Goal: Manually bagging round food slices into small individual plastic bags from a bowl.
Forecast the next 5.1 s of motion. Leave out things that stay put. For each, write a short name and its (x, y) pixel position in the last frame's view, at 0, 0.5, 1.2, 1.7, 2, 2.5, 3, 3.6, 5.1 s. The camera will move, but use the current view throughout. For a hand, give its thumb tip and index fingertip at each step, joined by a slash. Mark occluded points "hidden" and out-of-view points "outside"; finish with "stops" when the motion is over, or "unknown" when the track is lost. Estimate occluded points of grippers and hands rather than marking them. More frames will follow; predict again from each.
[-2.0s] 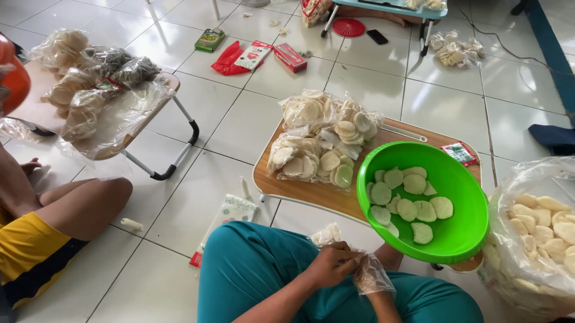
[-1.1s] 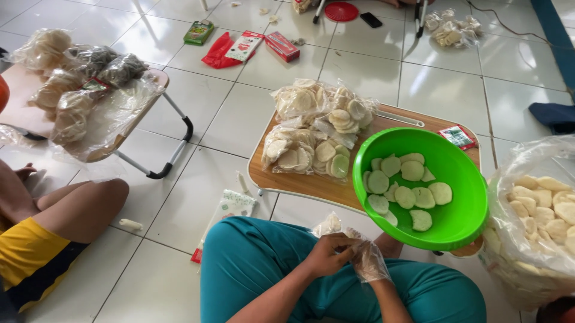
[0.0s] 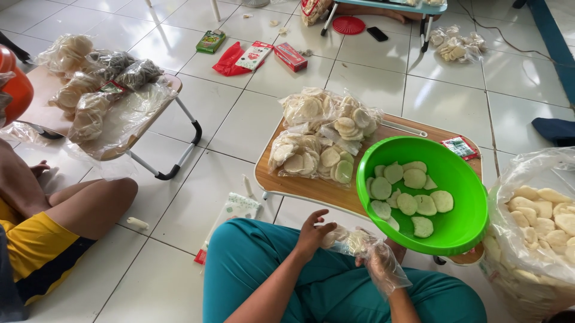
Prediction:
left hand: (334, 226)/(329, 212) (339, 240)/(338, 222) (342, 243)/(335, 215) (337, 231)/(334, 214) (337, 236)/(334, 215) (338, 235)/(335, 212) (345, 244)/(344, 217) (341, 245)/(341, 220) (345, 237)/(335, 219)
right hand: (367, 246)/(357, 233) (364, 243)/(365, 236) (364, 258)/(358, 238) (365, 247)/(365, 234) (360, 256)/(362, 242) (360, 246)/(358, 239) (359, 249)/(356, 242) (359, 245)/(362, 244) (359, 247)/(363, 232)

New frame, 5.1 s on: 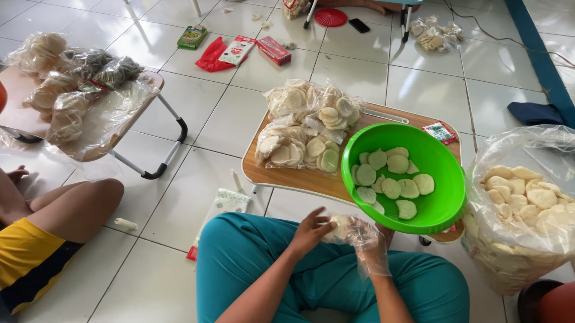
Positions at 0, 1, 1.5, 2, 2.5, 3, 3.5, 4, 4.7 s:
small clear plastic bag of slices: (342, 231) (337, 233) (337, 235) (337, 241) (333, 242) (330, 239) (327, 223) (329, 224) (332, 225)
left hand: (334, 224)/(325, 208) (327, 221)/(332, 220) (332, 225)/(333, 215) (323, 225)/(337, 221) (324, 215)/(327, 228) (310, 206)/(320, 217) (305, 206)/(317, 209) (307, 204)/(316, 208) (309, 203)/(314, 211)
right hand: (348, 233)/(351, 219) (351, 238)/(350, 231) (348, 240)/(348, 229) (345, 246)/(343, 241) (345, 252)/(346, 240) (355, 252)/(353, 242) (425, 195)/(428, 185) (400, 173)/(402, 159) (395, 178)/(406, 173)

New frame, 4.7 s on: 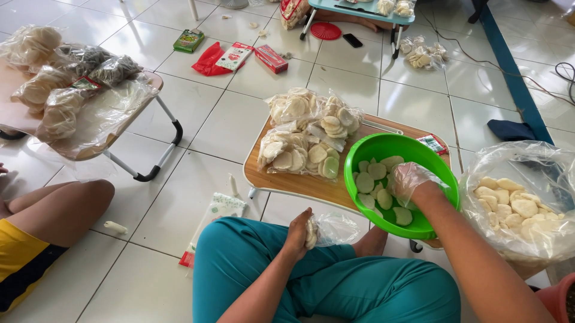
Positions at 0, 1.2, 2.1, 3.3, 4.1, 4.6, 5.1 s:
small clear plastic bag of slices: (329, 231) (327, 233) (307, 221) (310, 233) (319, 236) (341, 234) (328, 225)
round pale food slice: hidden (424, 165) (358, 215) (330, 248) (342, 246) (339, 239) hidden
left hand: (307, 208)/(311, 217) (307, 215)/(314, 218) (286, 207)/(301, 208) (291, 204)/(299, 212) (301, 210)/(305, 209) (344, 245)/(336, 234) (341, 241)/(339, 243)
right hand: (389, 187)/(399, 183) (432, 170)/(421, 151) (363, 224)/(368, 210) (335, 250)/(340, 246) (344, 248)/(343, 238) (340, 247)/(338, 233) (341, 249)/(340, 247)

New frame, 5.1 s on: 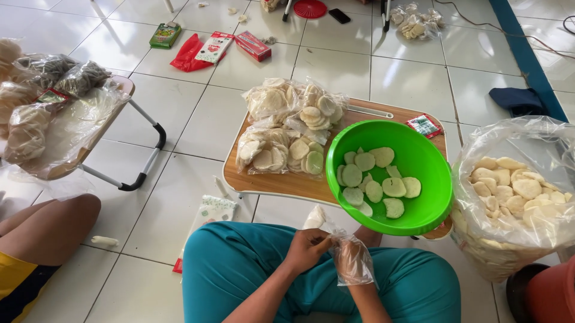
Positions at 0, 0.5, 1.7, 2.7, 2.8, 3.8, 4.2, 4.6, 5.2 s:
small clear plastic bag of slices: (320, 224) (322, 226) (325, 234) (311, 227) (309, 226) (309, 229) (311, 232) (311, 233) (301, 224)
round pale food slice: hidden hidden (325, 230) (322, 222) (321, 222) (320, 227) (320, 228) (319, 226) (299, 221)
left hand: (333, 241)/(332, 244) (336, 253)/(337, 248) (318, 244)/(316, 227) (309, 229)/(303, 206) (304, 225)/(298, 209) (304, 220)/(306, 209) (307, 221)/(306, 215) (314, 229)/(311, 214) (281, 212)/(303, 208)
right hand: (336, 246)/(336, 244) (336, 247)/(337, 229) (344, 243)/(336, 229) (335, 230)/(334, 212) (337, 227)/(336, 214) (331, 234)/(333, 226) (331, 242)/(336, 224) (326, 243)/(329, 232) (391, 192)/(388, 185)

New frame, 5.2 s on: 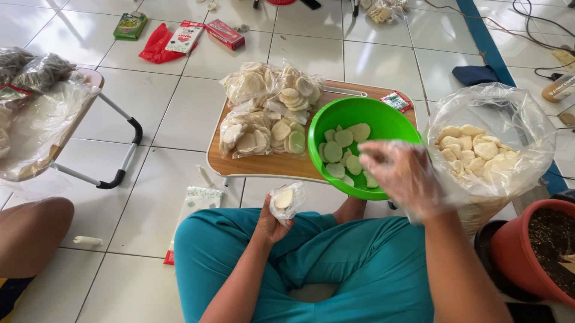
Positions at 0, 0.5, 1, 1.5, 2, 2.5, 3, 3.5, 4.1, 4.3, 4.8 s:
small clear plastic bag of slices: (286, 201) (298, 207) (298, 208) (299, 206) (299, 205) (296, 205) (296, 205) (293, 209) (308, 229) (309, 231) (314, 233)
round pale food slices: (359, 132) (362, 129) (365, 125) (367, 121) (379, 122) (382, 127) (380, 142) (327, 212) (340, 238) (340, 242) (335, 239)
left hand: (266, 191)/(286, 186) (259, 190)/(289, 189) (263, 189)/(289, 190) (264, 188)/(289, 188) (265, 189)/(289, 188) (262, 190)/(287, 189) (262, 191)/(287, 189) (258, 192)/(284, 190) (284, 208)/(300, 202) (288, 211)/(301, 204) (296, 212)/(306, 206)
right hand: (366, 155)/(363, 150) (346, 154)/(353, 151) (347, 151)/(348, 148) (373, 115)/(361, 109) (391, 128)/(372, 115) (378, 144)/(378, 113) (374, 144)/(383, 138) (317, 212)/(317, 206) (335, 240)/(334, 232) (333, 246)/(335, 234) (330, 241)/(332, 231)

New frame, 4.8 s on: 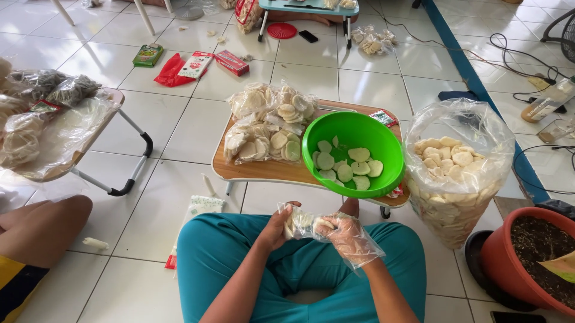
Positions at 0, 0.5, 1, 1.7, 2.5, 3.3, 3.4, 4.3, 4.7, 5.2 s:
small clear plastic bag of slices: (305, 225) (317, 233) (324, 236) (334, 242) (302, 225) (305, 213) (303, 213) (298, 220) (300, 220) (305, 217)
round pale food slices: (323, 227) (324, 221) (327, 223) (316, 217) (303, 211) (303, 205) (302, 206) (300, 209) hidden hidden
left hand: (291, 208)/(300, 204) (306, 210)/(302, 203) (328, 230)/(321, 220) (332, 238)/(337, 231) (309, 222)/(314, 212) (296, 213)/(307, 207) (299, 211)/(309, 209) (300, 210)/(302, 205) (300, 223)/(303, 210) (304, 225)/(300, 217)
right hand: (318, 229)/(321, 222) (324, 227)/(319, 219) (328, 228)/(324, 219) (331, 234)/(335, 224) (306, 215)/(309, 209) (313, 212)/(312, 207) (304, 210)/(310, 209) (312, 211)/(318, 206) (315, 219)/(308, 213) (317, 213)/(319, 210)

